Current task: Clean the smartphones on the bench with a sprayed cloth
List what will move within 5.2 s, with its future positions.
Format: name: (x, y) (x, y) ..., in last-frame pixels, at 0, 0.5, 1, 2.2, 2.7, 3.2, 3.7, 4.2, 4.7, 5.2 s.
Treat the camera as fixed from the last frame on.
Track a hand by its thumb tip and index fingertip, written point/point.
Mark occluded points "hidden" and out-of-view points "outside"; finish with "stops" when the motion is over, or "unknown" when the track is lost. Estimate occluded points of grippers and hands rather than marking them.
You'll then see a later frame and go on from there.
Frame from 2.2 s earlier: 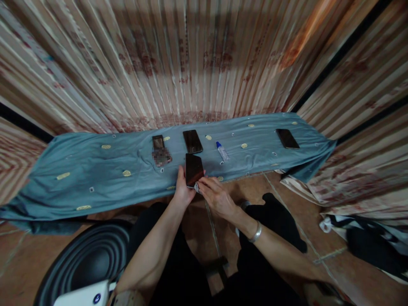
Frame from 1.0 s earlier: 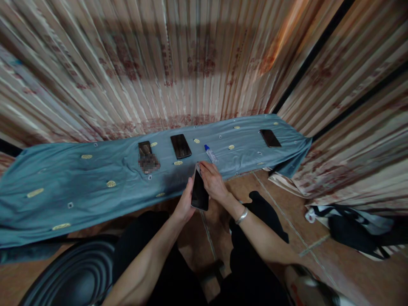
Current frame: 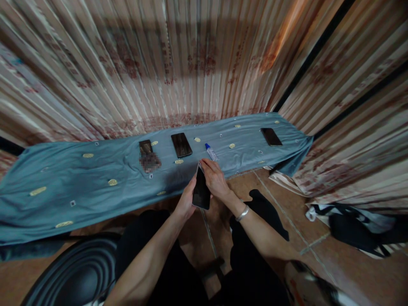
black smartphone: (201, 188) (195, 181) (197, 182) (189, 176) (183, 172) (181, 171) (189, 176) (193, 180) (193, 183) (193, 188)
small grey cleaning cloth: (201, 164) (197, 170) (197, 170) (184, 191) (187, 186) (192, 187) (196, 180) (200, 169) (198, 165) (191, 166)
left hand: (197, 177)/(200, 170) (190, 174)/(194, 168) (189, 174)/(198, 170) (176, 169)/(192, 171) (175, 169)/(187, 168) (174, 169)/(180, 166) (182, 172)/(186, 168) (187, 176)/(192, 169) (187, 177)/(192, 172) (182, 175)/(196, 173)
right hand: (206, 169)/(198, 161) (202, 175)/(193, 166) (201, 175)/(193, 166) (187, 195)/(178, 188) (192, 191)/(183, 184) (192, 186)/(189, 178) (195, 179)/(193, 171) (200, 169)/(198, 162) (200, 166)/(193, 161) (196, 168)/(187, 165)

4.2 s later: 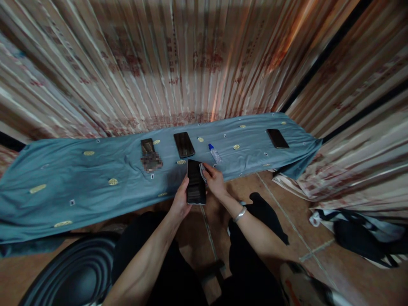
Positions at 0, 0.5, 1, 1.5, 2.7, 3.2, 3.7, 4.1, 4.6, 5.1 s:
black smartphone: (196, 182) (195, 185) (195, 190) (194, 184) (181, 174) (200, 184) (192, 178) (183, 175) (200, 184) (188, 178)
small grey cleaning cloth: (203, 171) (201, 167) (194, 168) (185, 186) (196, 186) (215, 171) (204, 183) (201, 201) (208, 167) (189, 180)
left hand: (190, 178)/(194, 171) (190, 179)/(195, 174) (185, 177)/(199, 175) (178, 175)/(194, 176) (167, 170)/(180, 165) (191, 179)/(201, 179) (182, 175)/(191, 173) (174, 172)/(181, 168) (192, 178)/(199, 175) (180, 174)/(186, 172)
right hand: (203, 170)/(201, 163) (203, 167)/(196, 162) (199, 170)/(190, 166) (191, 189)/(180, 185) (200, 190)/(192, 189) (213, 163)/(211, 165) (200, 176)/(200, 179) (194, 192)/(203, 199) (210, 166)/(204, 165) (190, 194)/(183, 181)

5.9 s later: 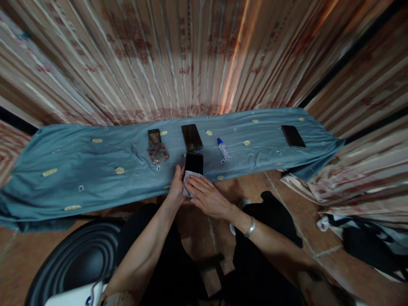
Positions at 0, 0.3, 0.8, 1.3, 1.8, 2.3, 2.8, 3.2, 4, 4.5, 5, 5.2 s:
black smartphone: (193, 172) (199, 179) (202, 179) (198, 171) (190, 162) (193, 152) (192, 142) (190, 137) stops
small grey cleaning cloth: (189, 182) (196, 167) (209, 159) (210, 168) (198, 184) (203, 175) (199, 160) (200, 152) (199, 153) (199, 153) (199, 152) (196, 157)
left hand: (180, 166)/(193, 164) (189, 169)/(200, 166) (194, 171)/(203, 169) (191, 165)/(195, 164) (181, 157)/(187, 155) (187, 149)/(192, 150) (185, 150)/(183, 147) (188, 151)/(187, 148) unknown
right hand: (190, 201)/(183, 186) (199, 181)/(192, 168) (211, 162)/(205, 154) (206, 163)/(207, 162) (198, 177)/(197, 178) (202, 166)/(203, 169) (198, 154)/(199, 157) (199, 145)/(200, 152) (199, 146)/(202, 156) (199, 145)/(205, 157) (203, 148)/(200, 151) (202, 150)/(198, 154)

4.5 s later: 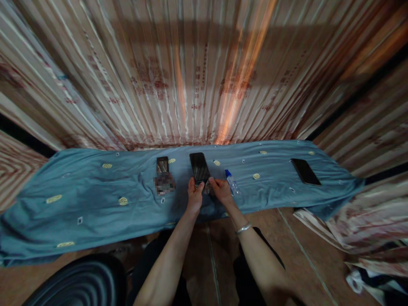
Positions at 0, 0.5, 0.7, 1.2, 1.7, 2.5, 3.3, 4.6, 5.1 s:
small grey cleaning cloth: (208, 185) (209, 188) (206, 193) (196, 210) (192, 206) (192, 201) (190, 203) (192, 206) (193, 207)
small spray bottle with blue cap: (232, 182) (232, 182) (232, 182) (232, 182) (231, 179) (222, 193) (210, 210) (203, 207) (231, 186)
right hand: (208, 177)/(214, 190) (213, 185)/(209, 186) (213, 188)/(207, 190) (198, 206)/(198, 209) (220, 183)/(218, 181) (216, 186)/(211, 189) (208, 205)/(199, 193) (205, 215)/(192, 198) (230, 191)/(229, 174)

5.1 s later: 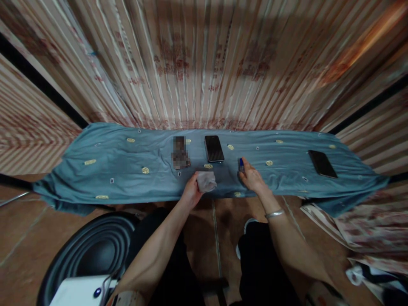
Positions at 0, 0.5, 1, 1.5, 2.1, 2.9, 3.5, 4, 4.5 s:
small grey cleaning cloth: (206, 181) (205, 184) (214, 178) (215, 176) (227, 167) (221, 168) (219, 174) stops
folded flip phone in shiny case: (181, 161) (181, 161) (181, 160) (181, 158) (208, 177) (211, 179) (221, 187) (215, 182) (218, 184)
left hand: (198, 172)/(206, 173) (203, 174)/(206, 174) (189, 165)/(172, 156) (188, 164)/(170, 151) (213, 188)/(197, 159) (214, 190)/(202, 161) (219, 196)/(215, 165) (213, 190)/(210, 161) (216, 192)/(216, 165)
right hand: (240, 172)/(242, 158) (208, 176)/(205, 177) (217, 172)/(215, 172) (219, 171)/(217, 170) (230, 164)/(228, 164) (229, 168)/(217, 174) (221, 172)/(217, 168) (220, 175)/(215, 170) (222, 175)/(216, 166)

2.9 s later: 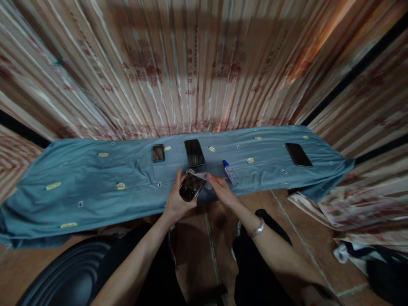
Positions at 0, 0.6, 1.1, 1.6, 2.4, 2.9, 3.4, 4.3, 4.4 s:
small grey cleaning cloth: (199, 175) (200, 180) (199, 180) (198, 180) (202, 180) (198, 183) (191, 182) (181, 194) (179, 193)
folded flip phone in shiny case: (191, 187) (201, 194) (195, 190) (198, 192) (192, 184) (191, 192) (193, 194) (183, 184) (180, 183)
left hand: (196, 199)/(181, 169) (201, 204)/(194, 172) (196, 199)/(188, 169) (199, 200)/(194, 172) (197, 191)/(182, 168) (179, 178)/(198, 181) (186, 178)/(199, 178) (174, 175)/(187, 180) (171, 175)/(186, 180)
right hand: (206, 174)/(197, 181) (201, 179)/(198, 174) (201, 181)/(196, 176) (202, 181)/(196, 173) (202, 180)/(199, 177) (199, 183)/(195, 180) (199, 188)/(189, 176) (190, 204)/(176, 192) (187, 207)/(176, 192)

